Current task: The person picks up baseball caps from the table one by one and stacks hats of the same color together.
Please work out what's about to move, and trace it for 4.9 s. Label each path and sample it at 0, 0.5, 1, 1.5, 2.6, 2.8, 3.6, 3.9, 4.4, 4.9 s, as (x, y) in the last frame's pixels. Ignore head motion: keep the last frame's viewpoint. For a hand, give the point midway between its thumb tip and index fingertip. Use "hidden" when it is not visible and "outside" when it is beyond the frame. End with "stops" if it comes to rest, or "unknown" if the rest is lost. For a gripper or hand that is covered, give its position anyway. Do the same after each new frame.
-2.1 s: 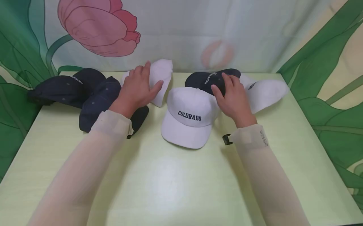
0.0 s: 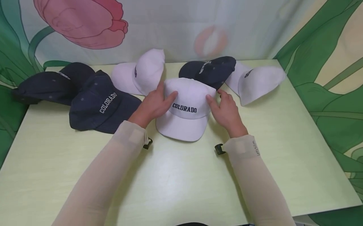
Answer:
white Colorado baseball cap: (184, 108) (184, 108) (187, 110) (187, 111) (187, 118) (185, 120) (182, 127) (181, 131) (177, 143) (175, 155)
left hand: (166, 89) (168, 88) (171, 88) (171, 90) (172, 97) (172, 98) (167, 101) (165, 105) (161, 117) (160, 127)
right hand: (206, 96) (204, 96) (203, 97) (203, 98) (202, 100) (200, 102) (197, 105) (195, 108) (191, 117) (189, 126)

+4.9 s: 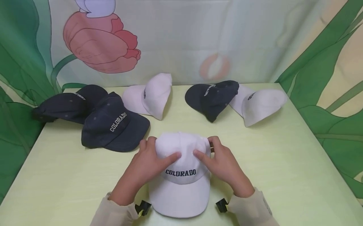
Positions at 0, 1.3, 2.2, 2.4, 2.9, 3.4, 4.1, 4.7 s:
white Colorado baseball cap: (181, 173) (181, 179) (180, 179) (179, 179) (171, 173) stops
left hand: (166, 143) (165, 149) (165, 149) (163, 145) (152, 127) (146, 112) (141, 105) (142, 103)
right hand: (195, 143) (193, 148) (195, 147) (196, 144) (187, 130) (177, 113) (168, 104) (166, 103)

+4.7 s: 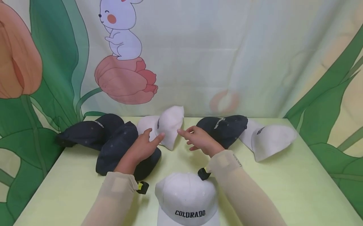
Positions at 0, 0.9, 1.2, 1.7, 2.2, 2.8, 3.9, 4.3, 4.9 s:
white Colorado baseball cap: (163, 126) (163, 126) (163, 126) (163, 126) (164, 124) (164, 124) (174, 125) (178, 120) (182, 123)
left hand: (156, 129) (159, 129) (161, 129) (162, 129) (161, 126) (161, 126) (155, 123) (155, 121) (158, 123)
right hand: (178, 130) (175, 131) (174, 130) (169, 130) (168, 127) (169, 123) (173, 114) (178, 110) (187, 113)

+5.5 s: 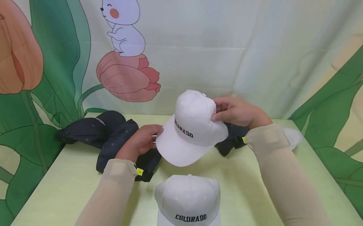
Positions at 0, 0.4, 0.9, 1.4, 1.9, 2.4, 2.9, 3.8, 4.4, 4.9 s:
white Colorado baseball cap: (189, 129) (190, 130) (189, 136) (190, 146) (192, 159) (191, 174) (194, 186) (193, 203) (194, 210) (194, 214)
left hand: (164, 128) (160, 133) (159, 143) (161, 157) (163, 173) (164, 185) (166, 197) (166, 214) outside outside
right hand: (202, 117) (209, 114) (210, 115) (210, 119) (209, 127) (208, 137) (209, 148) (207, 162) (207, 170) (206, 173)

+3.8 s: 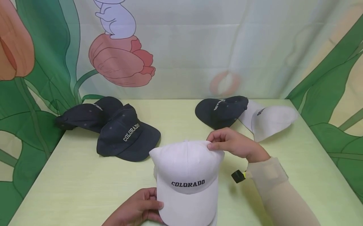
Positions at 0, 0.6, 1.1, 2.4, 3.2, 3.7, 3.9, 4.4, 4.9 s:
white Colorado baseball cap: (188, 181) (188, 188) (189, 190) (190, 191) stops
left hand: (163, 192) (159, 203) (160, 205) (161, 201) (175, 194) (186, 177) (188, 163) (187, 127) (192, 112)
right hand: (201, 144) (202, 151) (202, 154) (206, 151) (225, 138) (238, 130) (242, 128) (258, 119) (272, 118)

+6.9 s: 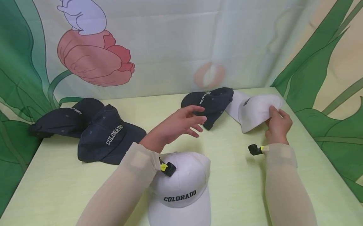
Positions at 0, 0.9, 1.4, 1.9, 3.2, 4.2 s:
white Colorado baseball cap: (255, 110) (259, 109) (266, 103) (267, 98) (232, 105) (222, 110)
left hand: (198, 115) (201, 116) (202, 117) (200, 114) (193, 109) (183, 107)
right hand: (259, 107) (262, 94) (266, 85) (270, 78) (248, 84) (237, 88)

